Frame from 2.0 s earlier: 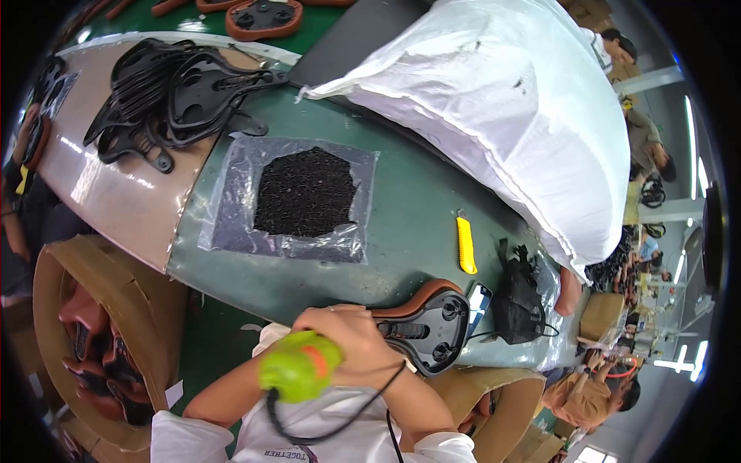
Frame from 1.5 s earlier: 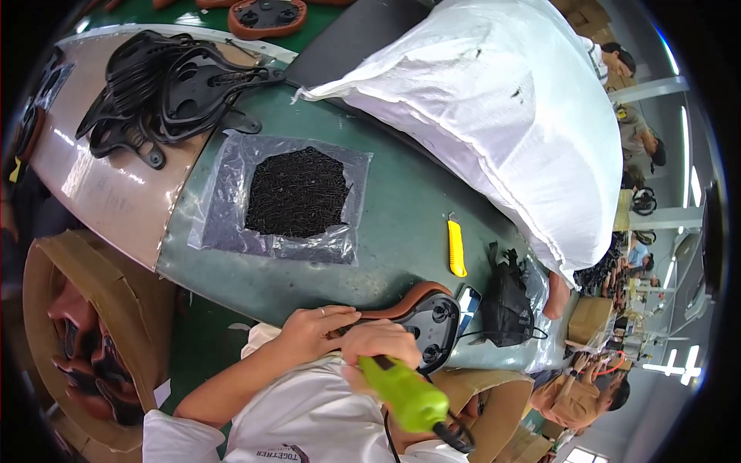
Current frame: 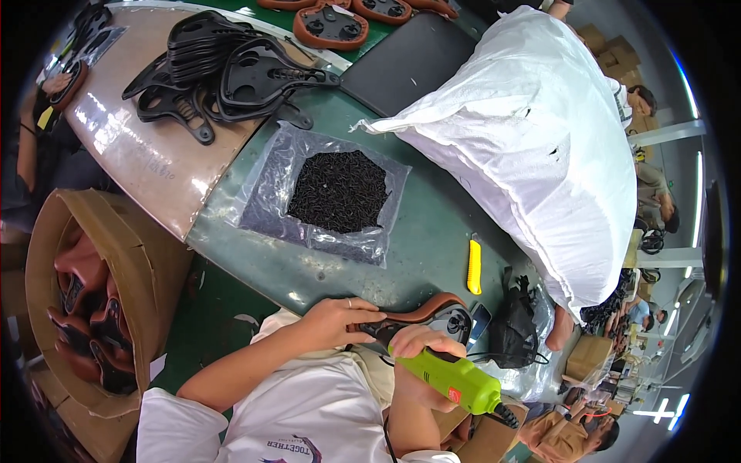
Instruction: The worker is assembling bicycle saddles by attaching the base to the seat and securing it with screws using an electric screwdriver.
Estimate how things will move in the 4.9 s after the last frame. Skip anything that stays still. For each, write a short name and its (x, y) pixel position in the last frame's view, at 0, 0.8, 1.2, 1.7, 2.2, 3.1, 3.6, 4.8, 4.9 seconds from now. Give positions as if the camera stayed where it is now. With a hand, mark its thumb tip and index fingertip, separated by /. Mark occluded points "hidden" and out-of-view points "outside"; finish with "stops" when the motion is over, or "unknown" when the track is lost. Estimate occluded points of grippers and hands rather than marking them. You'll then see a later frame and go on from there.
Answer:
green electric screwdriver: (449, 377) (450, 388) (437, 380) (433, 376) (508, 435) (481, 412) (494, 426) (486, 430) (484, 429)
brown saddle with black base: (428, 324) (430, 322) (431, 323) (431, 323) (405, 327) (440, 339) (428, 329) (396, 322) (396, 322)
left hand: (369, 340)/(385, 316) (370, 340)/(386, 316) (368, 338)/(386, 316) (371, 341)/(384, 314) (323, 334)/(333, 297) (335, 185)/(326, 189) (391, 368)/(401, 362) (352, 363)/(399, 339) (352, 362)/(399, 340)
right hand: (455, 414)/(437, 342) (447, 419)/(433, 355) (433, 396)/(405, 343) (412, 392)/(393, 343) (510, 452)/(522, 427) (438, 383)/(495, 376) (444, 406)/(496, 392) (455, 407)/(490, 400) (453, 405)/(488, 399)

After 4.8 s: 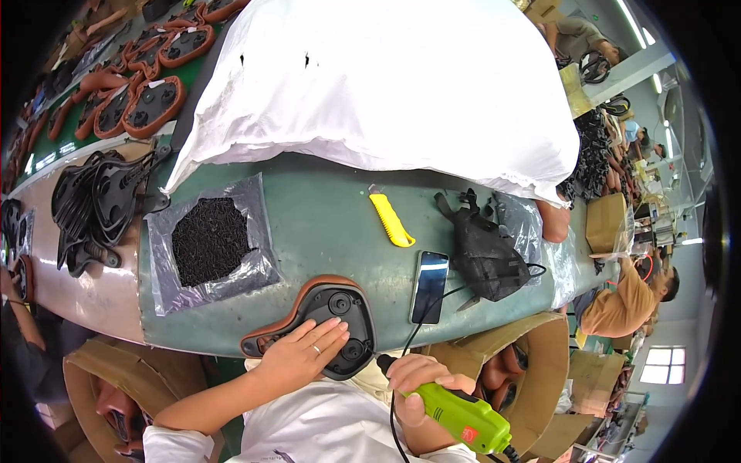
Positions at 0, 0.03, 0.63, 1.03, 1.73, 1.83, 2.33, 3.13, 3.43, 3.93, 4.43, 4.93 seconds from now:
green electric screwdriver: (456, 414) (454, 413) (427, 407) (429, 369) (463, 395) (473, 401) (459, 409) (448, 359) (432, 328) (410, 317) (431, 346) (408, 353)
brown saddle with black base: (324, 325) (324, 325) (323, 326) (323, 326) (312, 326) stops
left hand: (317, 376)/(344, 337) (317, 376)/(344, 337) (321, 372)/(344, 337) (322, 368)/(343, 336) (222, 247)/(215, 250) (215, 245)/(209, 249) (314, 341)/(307, 340) (272, 288)/(263, 277) (223, 255)/(217, 255) (235, 242)/(229, 246) (322, 335)/(308, 329) (312, 337)/(303, 333)
right hand: (404, 398)/(446, 377) (403, 397)/(443, 376) (371, 391)/(402, 370) (367, 354)/(396, 338) (395, 378)/(439, 361) (404, 381)/(450, 366) (391, 386)/(436, 370) (377, 340)/(416, 319) (367, 309)/(401, 294) (345, 307)/(373, 289) (365, 336)/(401, 307) (342, 359)/(374, 318)

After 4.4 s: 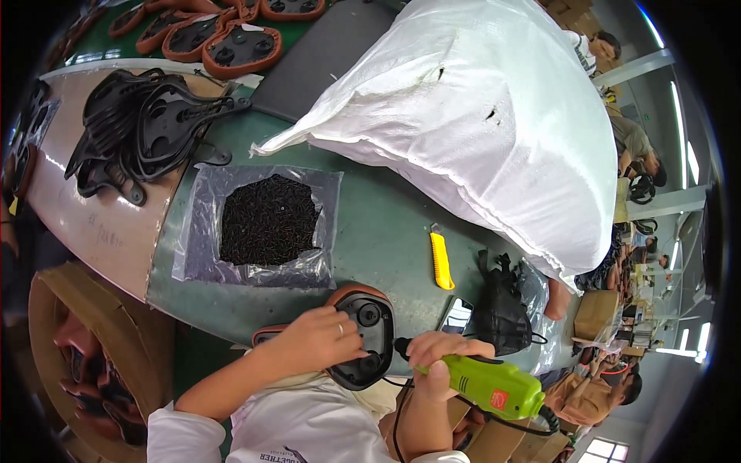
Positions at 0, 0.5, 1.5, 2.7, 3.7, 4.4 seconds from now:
green electric screwdriver: (486, 384) (480, 387) (444, 353) (458, 446) (419, 446) hidden
brown saddle with black base: (347, 338) (345, 335) (343, 335) (339, 334) (335, 329) (522, 427)
left hand: (359, 351)/(349, 343) (347, 350)/(341, 345) (341, 343)/(332, 338) (351, 390)/(359, 358) (339, 382)/(353, 344) (380, 388)/(392, 375)
right hand: (432, 367)/(465, 347) (420, 385)/(452, 354) (376, 324)/(413, 311) (399, 432)/(435, 412) (361, 437)/(376, 422) outside

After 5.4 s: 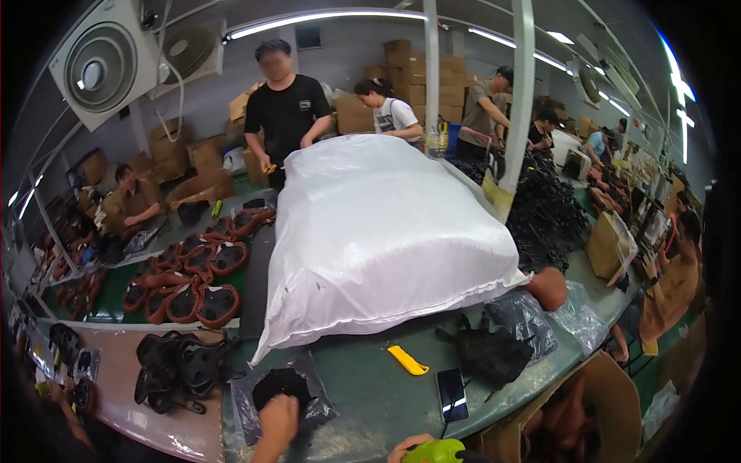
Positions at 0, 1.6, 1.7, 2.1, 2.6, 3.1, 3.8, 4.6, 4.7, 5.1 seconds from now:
green electric screwdriver: (435, 454) hidden hidden (484, 424) (535, 439) (525, 443) (515, 444) (507, 432) (506, 432) (496, 438)
brown saddle with black underside: (218, 304) (220, 297) (221, 294) (210, 338) (366, 428) (371, 432) (370, 431) (358, 433) (348, 431) (333, 430)
left hand: (300, 407)/(293, 410) (216, 324)/(203, 311) (213, 320)/(199, 303) (238, 372)/(206, 350) (396, 456)/(398, 445) (353, 440)/(350, 438) (358, 432)/(350, 437) (359, 429)/(347, 432) (347, 423)/(338, 421) (234, 347)/(228, 348)
right hand: outside/(399, 451) (417, 443)/(428, 419) (418, 439)/(431, 417) (426, 448)/(440, 428) (498, 439)/(515, 418) (487, 446)/(505, 424) (478, 448)/(495, 425) (475, 442)/(494, 419) (473, 441)/(494, 417) (461, 444)/(480, 420)

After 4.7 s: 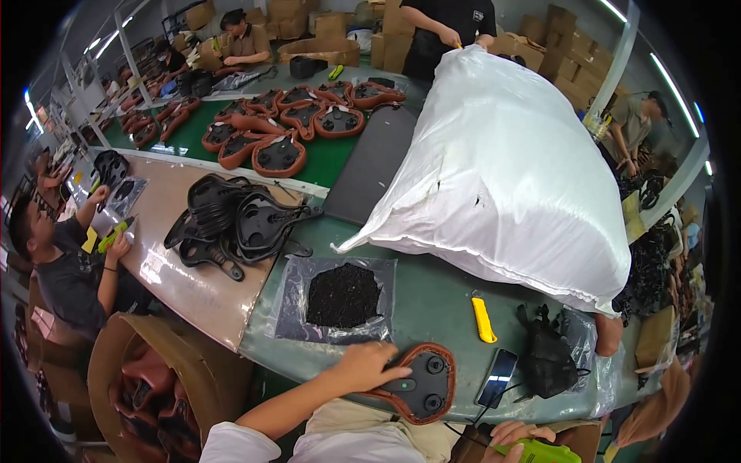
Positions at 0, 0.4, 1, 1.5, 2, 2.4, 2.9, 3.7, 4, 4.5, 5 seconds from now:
green electric screwdriver: (542, 454) (538, 457) (537, 455) outside outside (473, 434) (411, 429) (500, 411) (492, 423) (498, 415) (516, 436)
brown saddle with black underside: (417, 382) (409, 379) (409, 379) (409, 379) (410, 379) (437, 375) (436, 380) (411, 378) stops
black plastic saddle base plate: (264, 222) (264, 221) (259, 255) (414, 377) (413, 384) (443, 379) (443, 383) (415, 382) stops
left hand: (400, 360)/(389, 352) (310, 219)/(301, 218) (261, 300)/(249, 302) (352, 397)/(344, 366) (356, 398)/(359, 375) (394, 401)/(398, 378) (392, 400)/(401, 378) (362, 394)/(367, 374) (356, 324)/(350, 320) (347, 313)/(340, 312) (408, 417)/(410, 410)
right hand: (513, 447)/(541, 433) (508, 446)/(535, 430) (509, 441)/(532, 423) (533, 449)/(551, 433) (507, 456)/(531, 437) (430, 429)/(458, 405) (370, 415)/(388, 401) (465, 402)/(494, 388) (455, 407)/(486, 394) (457, 403)/(486, 389) (467, 437)/(495, 415)

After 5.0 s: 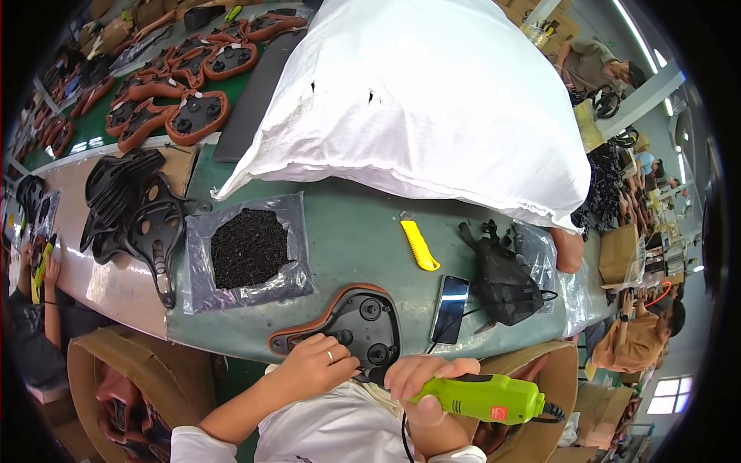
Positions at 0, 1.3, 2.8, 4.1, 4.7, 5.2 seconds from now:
green electric screwdriver: (479, 397) (484, 394) (435, 327) (367, 244) (334, 240) (433, 234)
brown saddle with black underside: (347, 330) (347, 330) (351, 333) (349, 339) (340, 343) (351, 334)
black plastic saddle base plate: (352, 333) (351, 333) (356, 336) (354, 344) (343, 346) (355, 336)
left hand: (353, 374)/(352, 367) (357, 379)/(353, 367) (358, 382)/(340, 320) (366, 377)/(356, 367) (348, 377)/(341, 360) (351, 384)/(346, 356)
right hand: (417, 403)/(447, 372) (439, 404)/(460, 371) (404, 347)/(416, 326) (325, 267)/(339, 241) (297, 274)/(308, 252) (407, 240)/(416, 217)

